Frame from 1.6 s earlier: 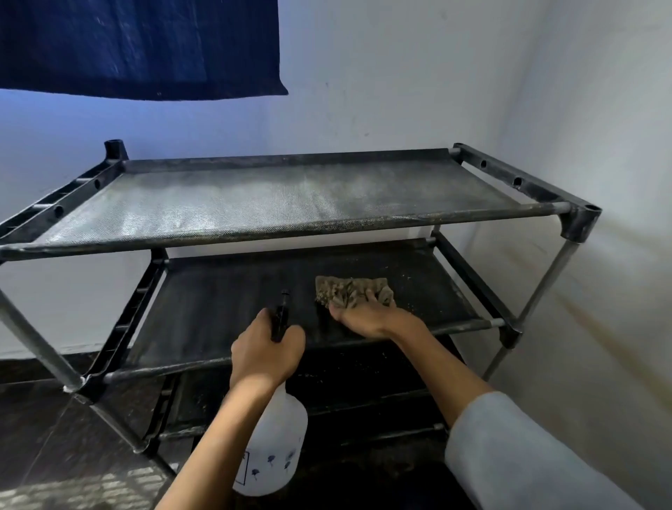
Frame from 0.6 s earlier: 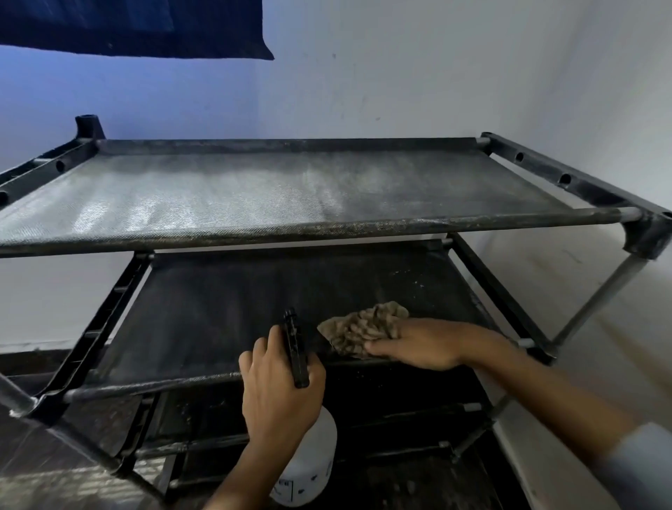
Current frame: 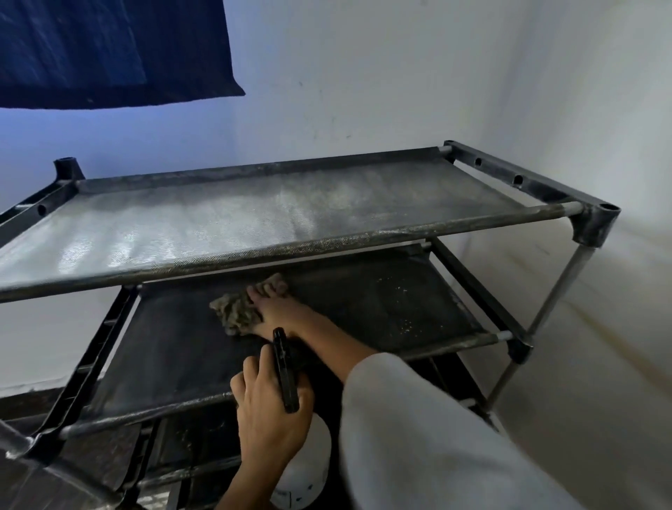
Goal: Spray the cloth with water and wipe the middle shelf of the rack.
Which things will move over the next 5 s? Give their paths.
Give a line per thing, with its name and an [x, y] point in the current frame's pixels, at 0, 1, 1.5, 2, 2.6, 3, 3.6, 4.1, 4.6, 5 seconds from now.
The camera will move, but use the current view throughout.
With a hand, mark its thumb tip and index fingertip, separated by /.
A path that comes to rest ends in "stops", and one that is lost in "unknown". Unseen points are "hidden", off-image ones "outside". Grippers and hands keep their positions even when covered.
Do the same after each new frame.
white spray bottle with black trigger: [309, 445] [316, 446] [312, 452] [309, 453] [306, 461] [307, 463] [380, 440] [381, 438] [382, 435] [372, 441]
brown striped cloth: [245, 306] [375, 271] [328, 316] [288, 334] [339, 338] [431, 316] [437, 312] [398, 259] [416, 301] [398, 280]
left hand: [305, 375]/[289, 354] [306, 367]/[295, 360] [300, 362]/[285, 354] [306, 371]/[281, 347] [307, 371]/[283, 366] [311, 373]/[287, 375] [375, 354]/[363, 344] [377, 356]/[373, 357] [378, 354]/[377, 357] [378, 350]/[376, 356]
right hand: [246, 323]/[253, 284] [380, 285]/[384, 266] [337, 329]/[341, 312] [296, 347]/[299, 345] [363, 333]/[364, 334] [447, 319]/[453, 319] [462, 321]/[451, 310] [421, 260]/[414, 245] [439, 293]/[423, 283] [424, 278]/[417, 269]

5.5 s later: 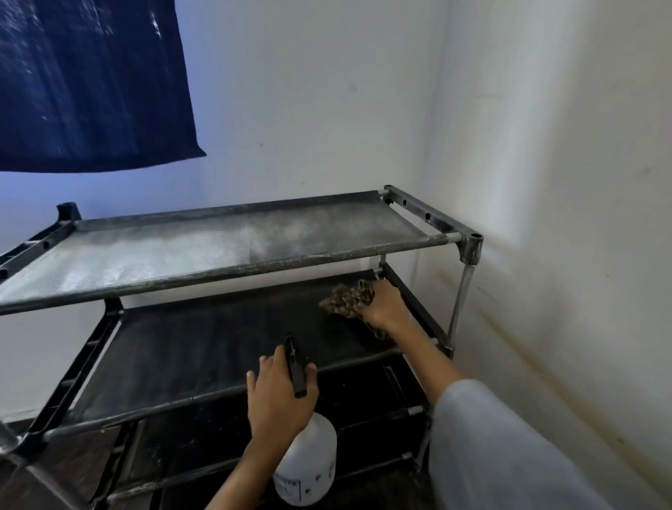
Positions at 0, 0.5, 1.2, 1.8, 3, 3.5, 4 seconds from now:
white spray bottle with black trigger: [310, 440] [283, 441] [206, 469] [165, 496] outside outside outside
brown striped cloth: [349, 300] [315, 299] [322, 340] [140, 380] [188, 356] [188, 416] [202, 404]
left hand: [310, 362]/[299, 360] [283, 375]/[278, 373] [212, 393]/[189, 397] [170, 419]/[159, 392] [95, 449]/[107, 422] outside outside
right hand: [354, 306]/[359, 300] [329, 290]/[324, 285] [336, 343]/[326, 326] [163, 377]/[156, 367] [219, 322]/[173, 335] [174, 417]/[162, 390] [217, 384]/[176, 384]

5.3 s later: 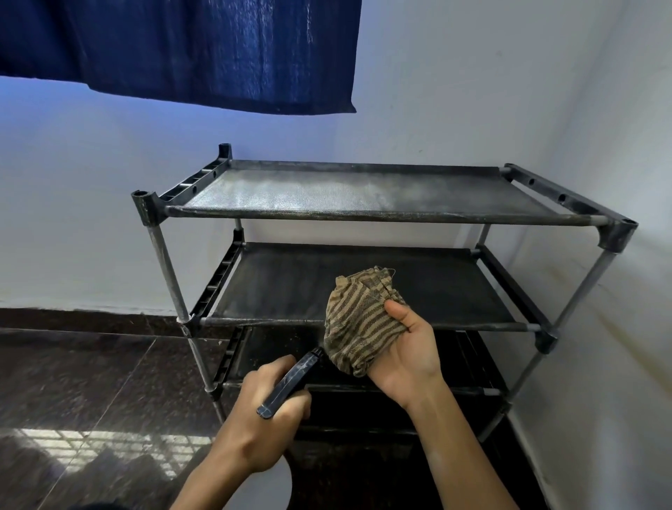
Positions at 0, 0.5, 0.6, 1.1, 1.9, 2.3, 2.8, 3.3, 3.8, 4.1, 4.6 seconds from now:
white spray bottle with black trigger: [265, 475] [243, 489] [240, 495] [222, 495] [228, 443] [227, 437] stops
brown striped cloth: [361, 320] [336, 362] [331, 384] [332, 412] [259, 357] [251, 359] [254, 369] [260, 327] [256, 319] [266, 343] [261, 321]
left hand: [306, 404]/[288, 402] [286, 420]/[279, 412] [286, 423]/[299, 417] [266, 424]/[276, 421] [239, 406]/[238, 385] [232, 392]/[236, 393] [234, 391]/[238, 390] [233, 391]/[238, 392] [232, 391]/[237, 388] [231, 390]/[237, 392] [231, 391]/[236, 394]
right hand: [380, 305]/[347, 293] [353, 342]/[315, 341] [348, 358]/[310, 360] [328, 396]/[310, 389] [238, 374]/[246, 364] [255, 355]/[249, 350] [252, 372]/[251, 364] [268, 332]/[262, 326] [266, 320]/[263, 316] [266, 338]/[251, 333] [269, 323]/[267, 317]

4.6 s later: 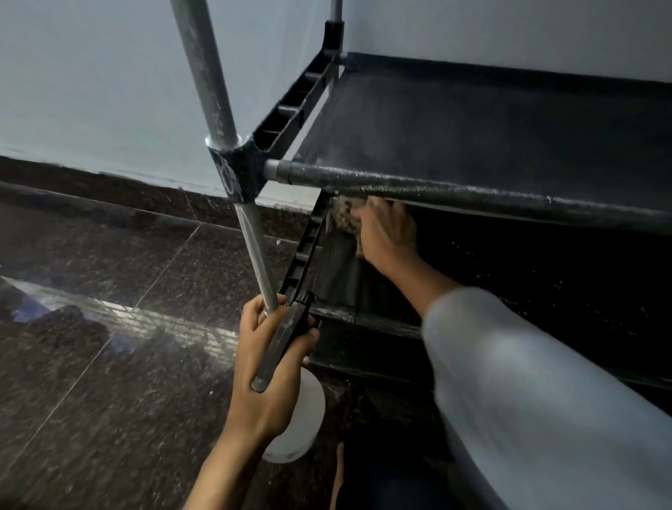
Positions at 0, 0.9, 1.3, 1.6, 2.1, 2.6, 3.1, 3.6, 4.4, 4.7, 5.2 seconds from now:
white spray bottle with black trigger: [301, 400] [365, 439] [393, 427] [398, 422] [396, 427] [392, 421] [394, 420] [384, 427] [369, 418] [428, 433] [520, 429]
brown striped cloth: [348, 217] [369, 287] [537, 273] [434, 257] [506, 255] [396, 242] [415, 252] [609, 332] [636, 327] [569, 313] [646, 275]
left hand: [312, 327]/[316, 329] [366, 365]/[359, 362] [411, 340]/[411, 326] [414, 343]/[419, 326] [419, 338]/[422, 331] [404, 330]/[405, 326] [409, 331]/[398, 320] [412, 321]/[399, 326] [403, 319]/[385, 326] [500, 326]/[444, 302] [533, 321]/[540, 336]
right hand: [362, 221]/[356, 212] [396, 286]/[366, 276] [537, 281]/[558, 268] [428, 267]/[440, 253] [509, 259]/[531, 248] [409, 251]/[412, 234] [426, 259]/[427, 252] [617, 358]/[599, 337] [670, 345]/[660, 320] [577, 344]/[555, 314] [671, 300]/outside

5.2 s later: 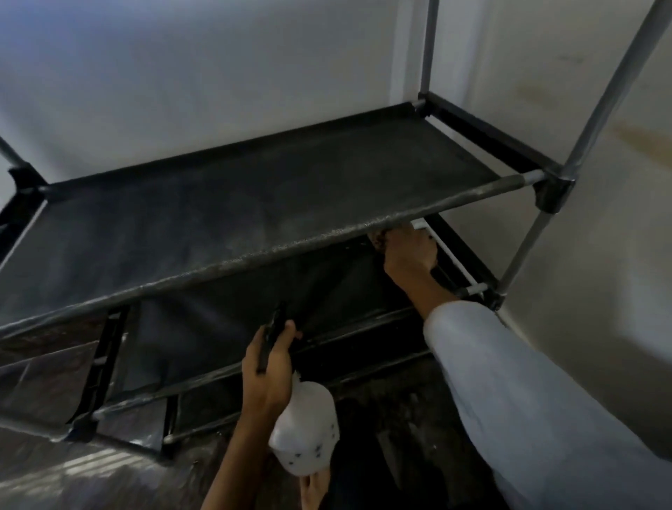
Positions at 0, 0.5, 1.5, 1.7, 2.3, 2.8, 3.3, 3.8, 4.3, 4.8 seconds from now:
white spray bottle with black trigger: [300, 405] [302, 403] [306, 400] [309, 399] [315, 393] [286, 404] [153, 475] [146, 490] outside hidden
brown striped cloth: [379, 239] [353, 241] [394, 269] [409, 285] [397, 265] [272, 335] [381, 285] [156, 368] [431, 272] [548, 454]
left hand: [286, 321]/[299, 328] [290, 322]/[303, 331] [291, 322]/[296, 324] [292, 325]/[301, 333] [296, 325]/[304, 334] [250, 348]/[257, 352] [128, 404]/[118, 393] [124, 414]/[118, 393] [62, 410]/[84, 405] unknown
right hand: [397, 249]/[401, 241] [364, 241]/[366, 231] [423, 264]/[395, 267] [444, 282]/[409, 284] [416, 261]/[398, 259] [291, 317]/[276, 320] [390, 293]/[379, 284] [175, 352]/[168, 350] [424, 265]/[422, 260] [557, 362]/[513, 414]

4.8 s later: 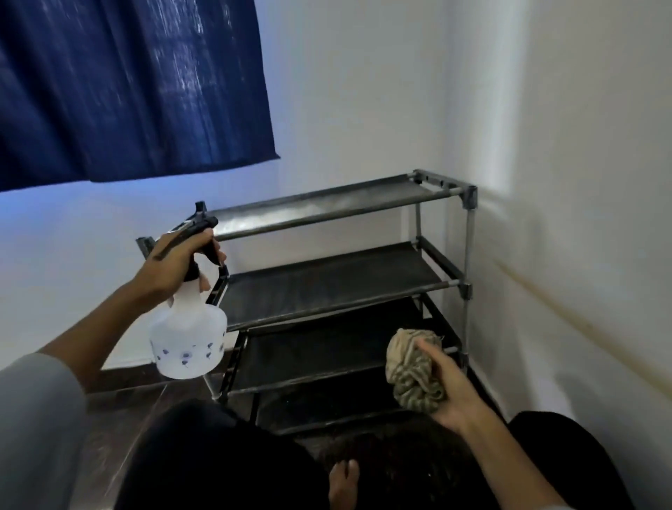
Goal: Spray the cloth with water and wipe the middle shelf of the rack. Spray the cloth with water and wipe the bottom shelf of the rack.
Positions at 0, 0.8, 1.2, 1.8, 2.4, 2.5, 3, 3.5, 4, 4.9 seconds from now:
white spray bottle with black trigger: [188, 310] [329, 508] outside outside [258, 489] [248, 474] [247, 447] [248, 448] [249, 447] [254, 444]
brown striped cloth: [414, 369] [379, 409] [380, 413] [384, 412] [336, 418] [322, 419] [267, 414] [282, 409] [363, 390] [363, 393]
left hand: [208, 229]/[220, 251] [360, 431]/[361, 443] [360, 427]/[359, 447] [362, 446]/[350, 474] [249, 432]/[255, 449] [234, 430]/[241, 439] [242, 414]/[245, 416] [243, 411]/[249, 418] [243, 411]/[247, 417] [247, 408]/[249, 404]
right hand: [417, 337]/[402, 354] [392, 401]/[369, 399] [394, 404]/[371, 403] [396, 402]/[373, 403] [328, 403]/[331, 399] [315, 408]/[318, 401] [263, 421]/[266, 421] [280, 413]/[277, 412] [362, 389]/[372, 380] [355, 399]/[369, 392]

